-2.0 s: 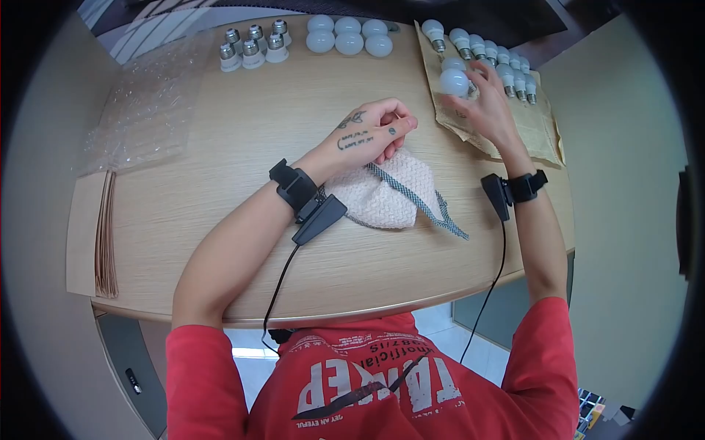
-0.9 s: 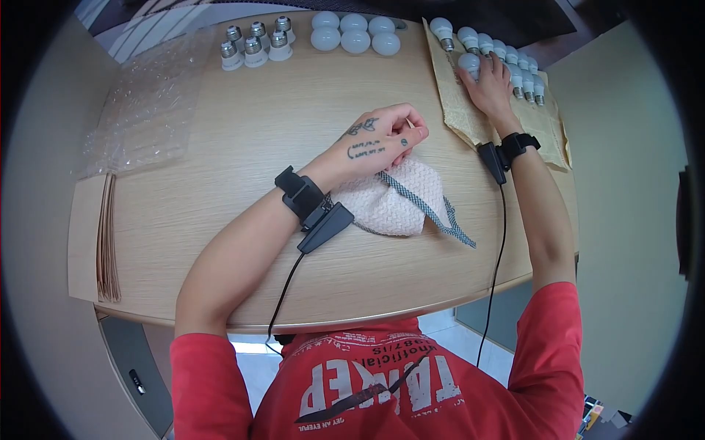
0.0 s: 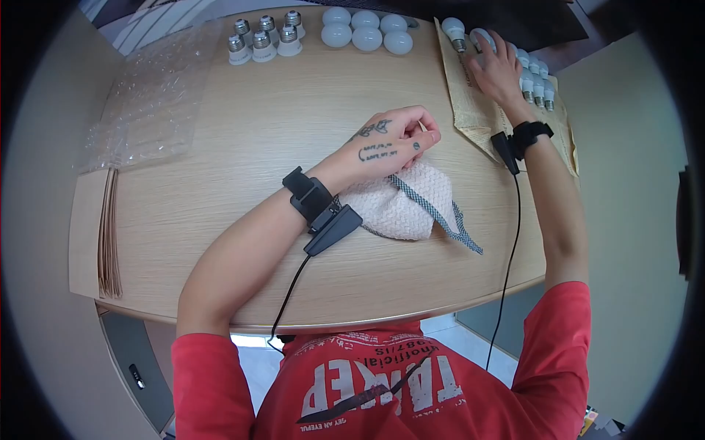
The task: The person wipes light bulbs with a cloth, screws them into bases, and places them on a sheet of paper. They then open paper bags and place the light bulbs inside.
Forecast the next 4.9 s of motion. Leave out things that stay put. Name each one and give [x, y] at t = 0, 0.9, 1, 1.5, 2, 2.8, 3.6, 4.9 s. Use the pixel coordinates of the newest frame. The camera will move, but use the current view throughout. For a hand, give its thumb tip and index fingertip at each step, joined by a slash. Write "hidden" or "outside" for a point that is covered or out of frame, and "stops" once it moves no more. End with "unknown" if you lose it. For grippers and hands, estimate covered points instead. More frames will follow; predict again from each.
pale pink cloth with checkered trim: [408, 205] [408, 205] [408, 205] [408, 205] [408, 205] [408, 205] [403, 176] [457, 146]
white bulb dome: [367, 38] [367, 38] [367, 38] [367, 38] [367, 38] [367, 38] [367, 38] [373, 86]
left hand: [439, 136]/[434, 142] [438, 136]/[433, 143] [437, 136]/[432, 143] [437, 136]/[432, 143] [438, 137]/[432, 144] [438, 137]/[433, 144] [380, 73]/[376, 72] [372, 96]/[372, 70]
right hand: [473, 56]/[478, 34] [461, 51]/[462, 33] [459, 50]/[461, 35] [461, 46]/[462, 33] [472, 58]/[466, 42] [458, 43]/[467, 26] [446, 144]/[440, 149] [521, 122]/[485, 102]

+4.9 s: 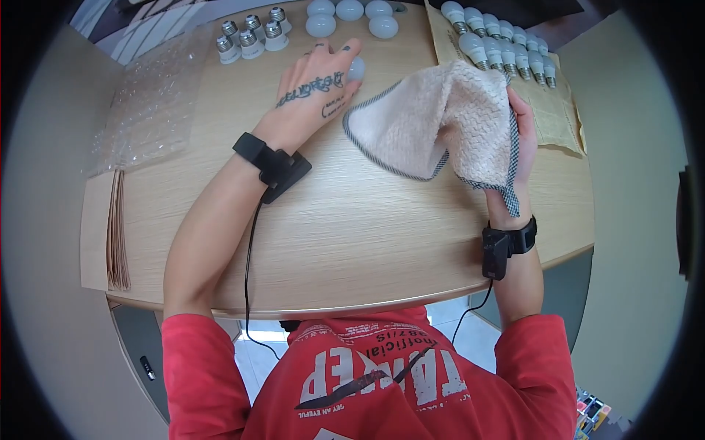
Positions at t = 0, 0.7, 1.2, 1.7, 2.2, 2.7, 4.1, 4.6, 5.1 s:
pale pink cloth with checkered trim: [443, 121] [434, 128] [393, 123] [405, 149] [434, 141] [434, 147] [433, 157] [432, 153] [436, 151]
left hand: [355, 80]/[353, 55] [416, 100]/[412, 95] [389, 108]/[401, 93] [407, 140]/[412, 82] [423, 116]/[420, 88] [429, 136]/[432, 130] [425, 150]/[429, 133] [419, 143]/[420, 132] [422, 136]/[424, 128]
right hand: [509, 91]/[467, 73] [525, 149]/[453, 95] [403, 135]/[410, 86] [435, 102]/[407, 97] [466, 92]/[444, 86] [447, 99]/[440, 89] [442, 104]/[425, 116] [439, 104]/[424, 105] [453, 94]/[420, 97]

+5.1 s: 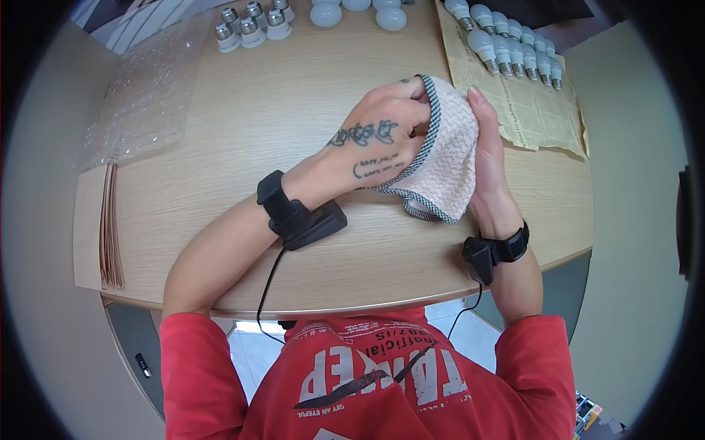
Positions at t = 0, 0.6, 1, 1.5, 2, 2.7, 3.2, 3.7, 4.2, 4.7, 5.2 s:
pale pink cloth with checkered trim: [446, 152] [438, 149] [437, 151] [440, 152] [441, 151] [440, 155] [403, 163] [394, 160] stops
white bulb dome: hidden hidden hidden hidden hidden hidden [398, 30] [443, 118] [433, 118] [433, 118] hidden
white bulb base with metal screw cap: [278, 25] [278, 25] [278, 25] [278, 25] [278, 25] [278, 25] [278, 25] [278, 25] [284, 22] [289, 20] [294, 30]
left hand: [433, 135]/[434, 127] [430, 133]/[427, 117] [438, 134]/[431, 123] [428, 142]/[428, 136] [439, 139]/[436, 126] [429, 119]/[429, 107] [402, 32]/[405, 45] [447, 106]/[433, 115] [297, 39]/[293, 12] [289, 32]/[286, 2] [296, 41]/[294, 16]
right hand: [465, 93]/[430, 94] [455, 101]/[426, 93] [462, 96]/[422, 93] [446, 107]/[430, 97] [460, 94]/[427, 93] [469, 90]/[424, 91] [412, 133]/[413, 120] [413, 131]/[425, 81] [407, 132]/[417, 89] [408, 132]/[417, 90] unknown

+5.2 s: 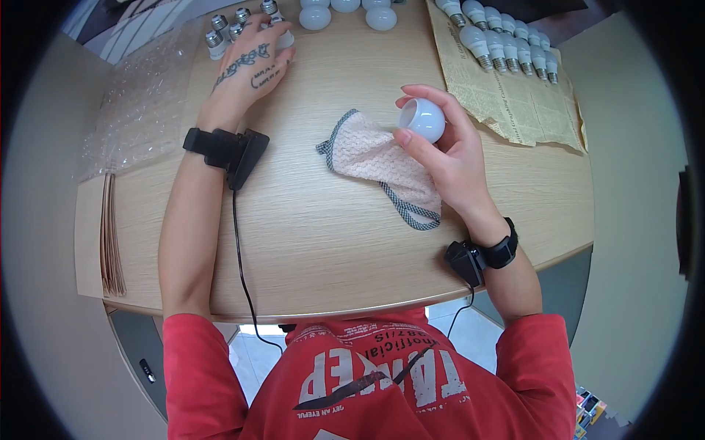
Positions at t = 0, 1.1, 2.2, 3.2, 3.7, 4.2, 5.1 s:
white bulb dome: hidden [459, 109] [459, 120] [452, 127] [419, 137] [446, 78] [562, 81]
white bulb base with metal screw cap: [282, 35] [421, 101] [430, 109] [408, 122] [408, 112] [447, 107] [565, 96]
left hand: [285, 45]/[283, 20] [423, 80]/[405, 78] [432, 88]/[411, 91] [380, 26]/[398, 52] [412, 35]/[432, 48] [425, 98]/[420, 84] [400, 98]/[401, 100]

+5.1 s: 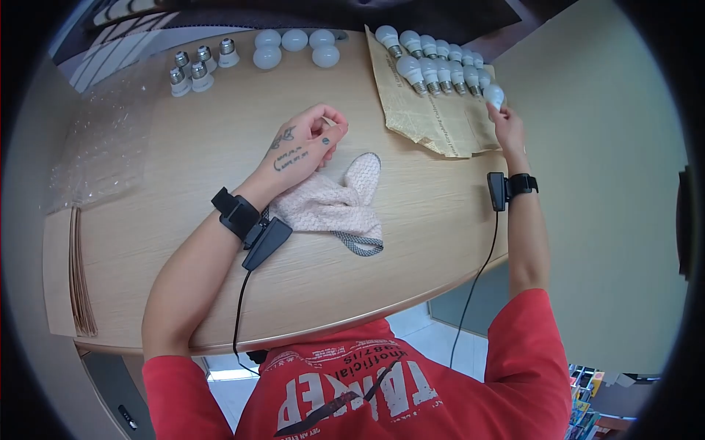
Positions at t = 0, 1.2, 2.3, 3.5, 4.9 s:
pale pink cloth with checkered trim: [334, 206] [334, 206] [351, 149] [394, 165] [379, 165]
white bulb dome: [267, 57] [267, 57] [267, 57] [267, 57] [288, 72]
left hand: [343, 129]/[344, 130] [338, 122]/[341, 126] [323, 77]/[331, 66] [286, 77]/[272, 63] [307, 77]/[288, 56]
right hand: [488, 104]/[494, 111] [378, 148]/[381, 143] [381, 132]/[346, 115] [399, 148]/[370, 128] [377, 151]/[358, 124]

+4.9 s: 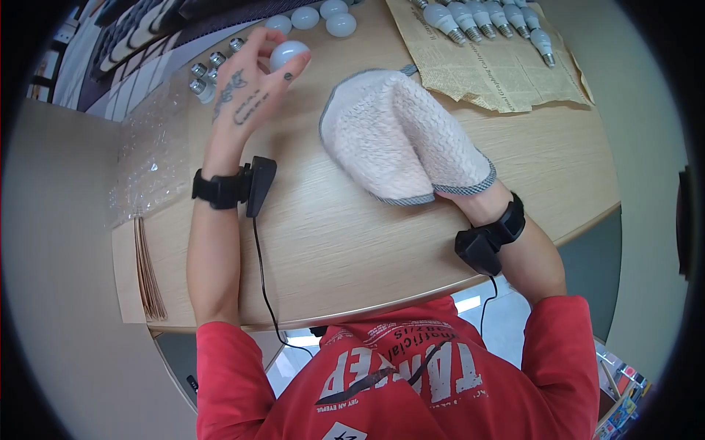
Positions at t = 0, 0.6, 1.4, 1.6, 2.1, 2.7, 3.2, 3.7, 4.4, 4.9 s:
pale pink cloth with checkered trim: [399, 136] [420, 149] [436, 124] [418, 126] [432, 127] [430, 123] [439, 127] [436, 127] [428, 135] [433, 132]
white bulb dome: [289, 57] [371, 119] [413, 94] [389, 95] [404, 107] [408, 101] [412, 95] hidden hidden hidden
left hand: [305, 57]/[283, 42] [378, 141]/[380, 71] [394, 120]/[387, 102] [387, 119]/[385, 103] [391, 132]/[397, 120] [392, 136]/[393, 116] [394, 130]/[405, 114] [394, 135]/[398, 122] [391, 146]/[393, 131] [399, 138]/[400, 123]
right hand: [398, 119]/[380, 91] [360, 151]/[362, 80] [441, 94]/[400, 92] [417, 97]/[386, 93] [424, 89]/[389, 91] [423, 97]/[392, 93] [425, 97]/[389, 102] [417, 100]/[389, 99] [407, 99]/[376, 104] [410, 101]/[379, 98]

